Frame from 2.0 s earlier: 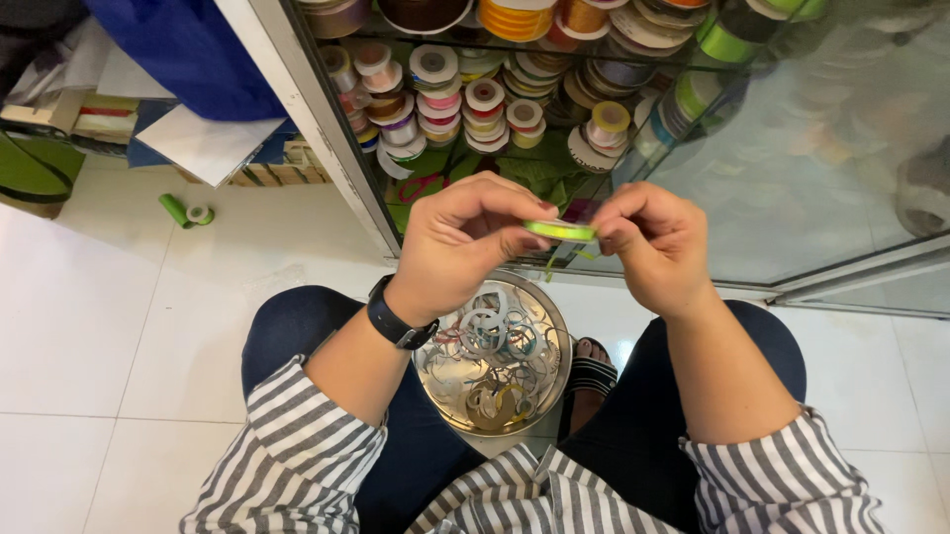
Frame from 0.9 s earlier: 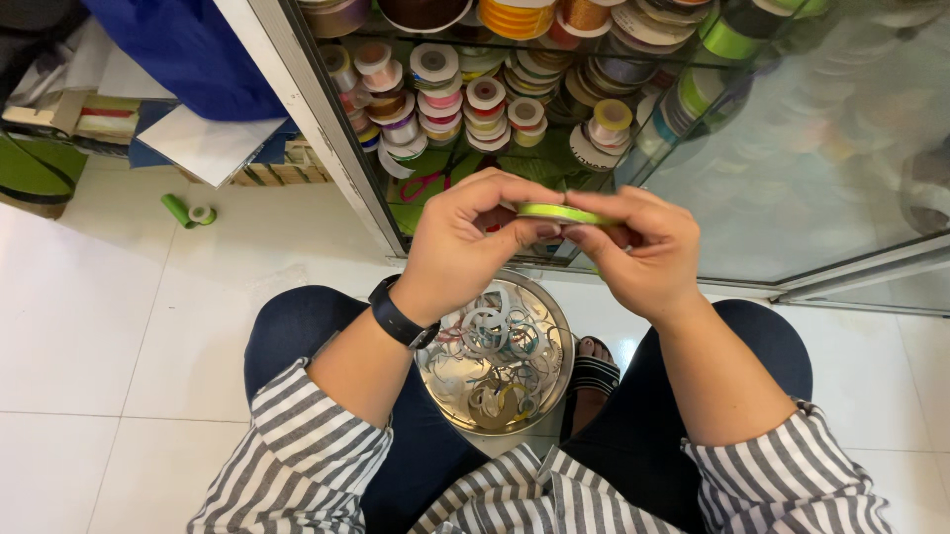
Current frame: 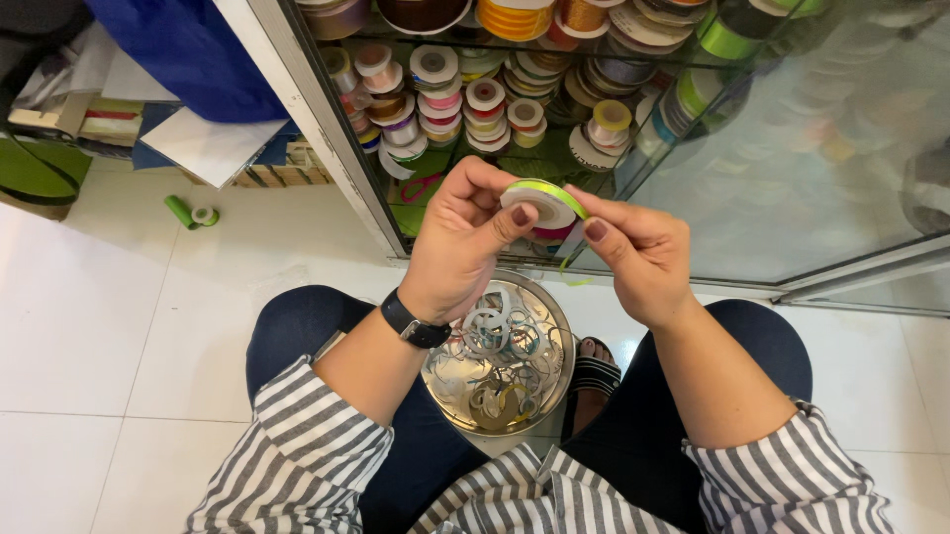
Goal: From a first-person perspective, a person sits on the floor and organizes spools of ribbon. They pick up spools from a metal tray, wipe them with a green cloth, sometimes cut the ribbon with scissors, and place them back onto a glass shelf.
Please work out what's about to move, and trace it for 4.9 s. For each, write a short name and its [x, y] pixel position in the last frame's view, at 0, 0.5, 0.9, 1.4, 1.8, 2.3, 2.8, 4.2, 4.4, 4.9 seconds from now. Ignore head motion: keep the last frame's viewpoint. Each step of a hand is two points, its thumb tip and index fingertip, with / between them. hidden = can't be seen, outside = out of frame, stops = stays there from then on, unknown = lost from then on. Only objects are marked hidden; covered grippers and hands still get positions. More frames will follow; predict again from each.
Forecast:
lime green ribbon spool: [540, 203] [542, 211] [550, 207] [528, 205] [543, 216] [545, 216] [567, 210] [550, 210] stops
left hand: [527, 215]/[516, 197] [535, 220]/[525, 200] [548, 228]/[527, 201] [540, 220]/[528, 188] [529, 216]/[529, 201] [545, 227]/[539, 196] [551, 225]/[547, 198] [538, 223]/[537, 201] stops
right hand: [584, 230]/[573, 199] [558, 244]/[552, 207] [561, 237]/[562, 215] [586, 223]/[573, 174] [561, 250]/[543, 195] [552, 240]/[539, 210] [589, 227]/[571, 191] [602, 217]/[600, 230] [619, 214]/[618, 223] [592, 246]/[597, 249]

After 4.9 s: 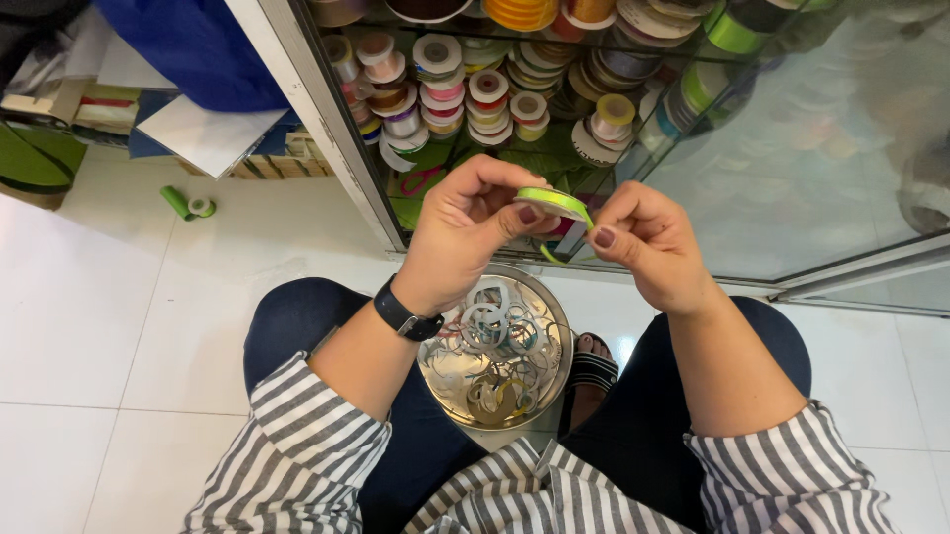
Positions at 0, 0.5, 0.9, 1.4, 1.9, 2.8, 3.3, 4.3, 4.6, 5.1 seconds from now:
lime green ribbon spool: [551, 205] [550, 200] [544, 195] [558, 213] [558, 222] [559, 222] [559, 223] [554, 208] [553, 204] [541, 190]
left hand: [542, 214]/[540, 188] [535, 214]/[532, 194] [534, 213]/[526, 194] [553, 223]/[550, 198] [551, 237]/[545, 208] [552, 233]/[546, 201] [562, 238]/[563, 208] [547, 218]/[542, 191] [546, 207]/[544, 186] [535, 197]/[528, 177]
right hand: [597, 240]/[601, 244] [594, 220]/[589, 212] [579, 235]/[559, 181] [565, 230]/[561, 181] [600, 233]/[568, 192] [562, 243]/[544, 215] [565, 234]/[563, 217] [571, 232]/[566, 183] [571, 235]/[581, 168] [593, 206]/[581, 198]

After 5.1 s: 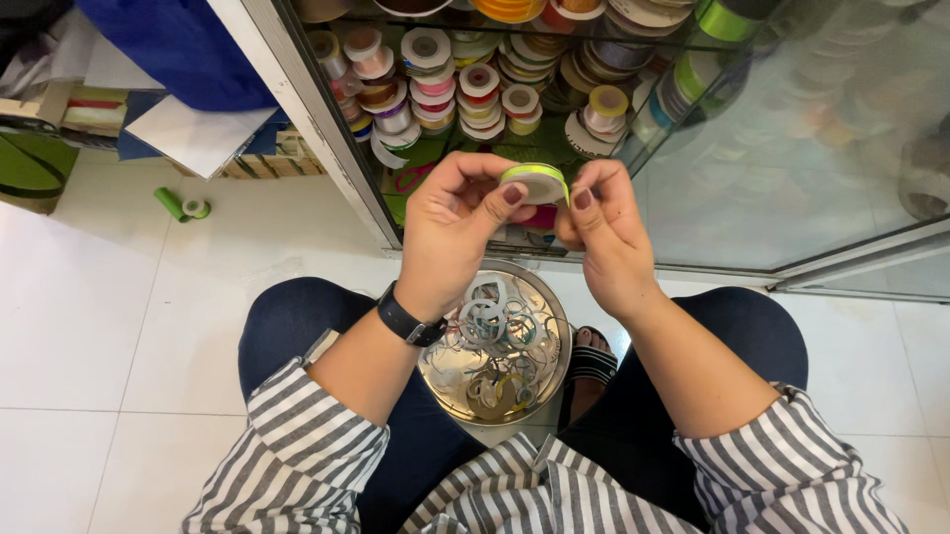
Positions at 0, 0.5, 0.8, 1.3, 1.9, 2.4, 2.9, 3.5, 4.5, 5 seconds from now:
lime green ribbon spool: [533, 184] [539, 189] [542, 197] [537, 191] [538, 196] [540, 205] [544, 202] [553, 205] [551, 217] [531, 212]
left hand: [527, 191]/[520, 171] [521, 193]/[537, 171] [521, 197]/[545, 174] [511, 195]/[534, 185] [525, 196]/[524, 144] [554, 218]/[554, 191] [539, 206]/[541, 176] [544, 218]/[534, 191] [531, 228]/[536, 213] [522, 229]/[529, 217]
right hand: [586, 199]/[575, 191] [583, 204]/[578, 203] [583, 209]/[580, 210] [582, 215]/[574, 204] [578, 223]/[578, 189] [557, 228]/[550, 202] [555, 229]/[537, 200] [560, 229]/[551, 184] unknown

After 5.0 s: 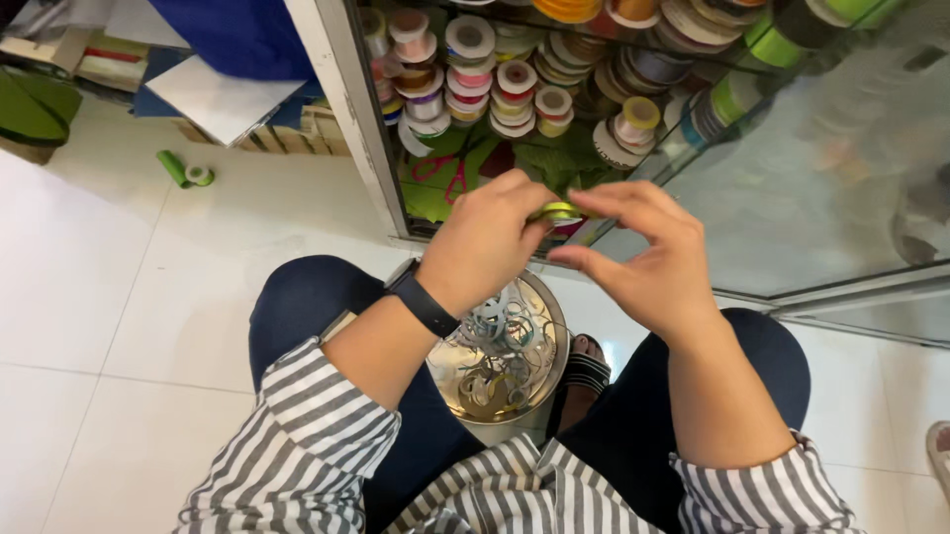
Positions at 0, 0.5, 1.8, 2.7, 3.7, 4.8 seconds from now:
lime green ribbon spool: [557, 214] [556, 222] [571, 187] [570, 206] [547, 218] hidden
left hand: [545, 230]/[553, 218] [547, 240]/[554, 224] [562, 198]/[560, 164] [595, 224]/[593, 188] [549, 225]/[561, 209] [575, 130]/[581, 94]
right hand: [553, 260]/[573, 205] [600, 210]/[603, 209] [583, 225]/[606, 208] [584, 227]/[605, 210] [562, 214]/[567, 213] [734, 182]/[745, 161]

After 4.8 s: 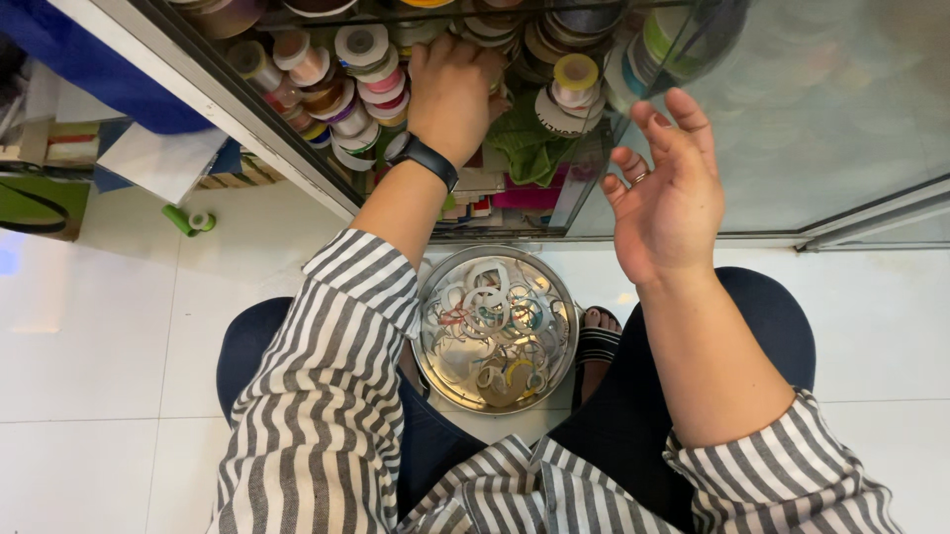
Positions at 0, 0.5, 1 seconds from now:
left hand: [509, 106]/[502, 67] [436, 175]/[437, 179] [478, 295]/[484, 270]
right hand: [659, 138]/[675, 108] [672, 140]/[653, 129] [675, 204]/[656, 187]

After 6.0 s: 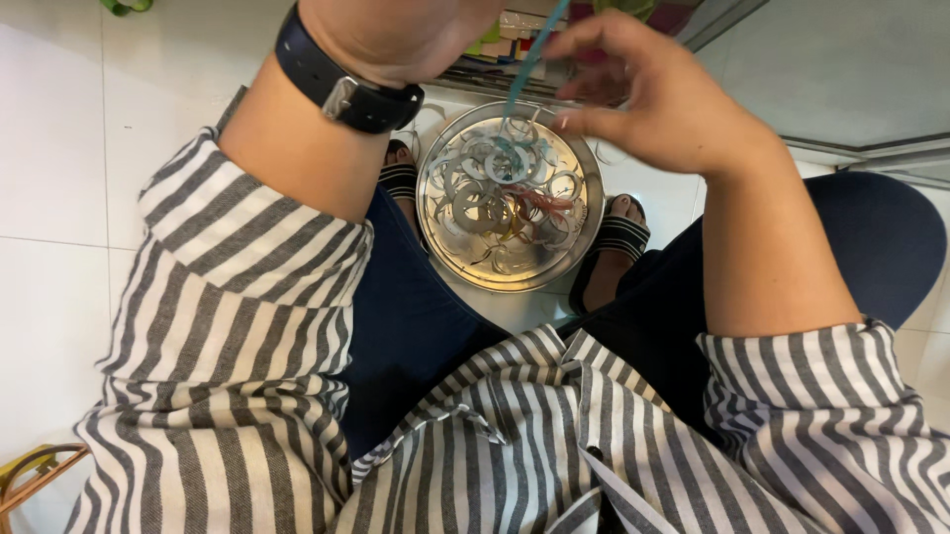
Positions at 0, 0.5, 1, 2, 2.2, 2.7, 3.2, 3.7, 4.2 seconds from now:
turquoise ribbon spool: hidden hidden [692, 117] [687, 39] [700, 33] outside [655, 29] outside outside

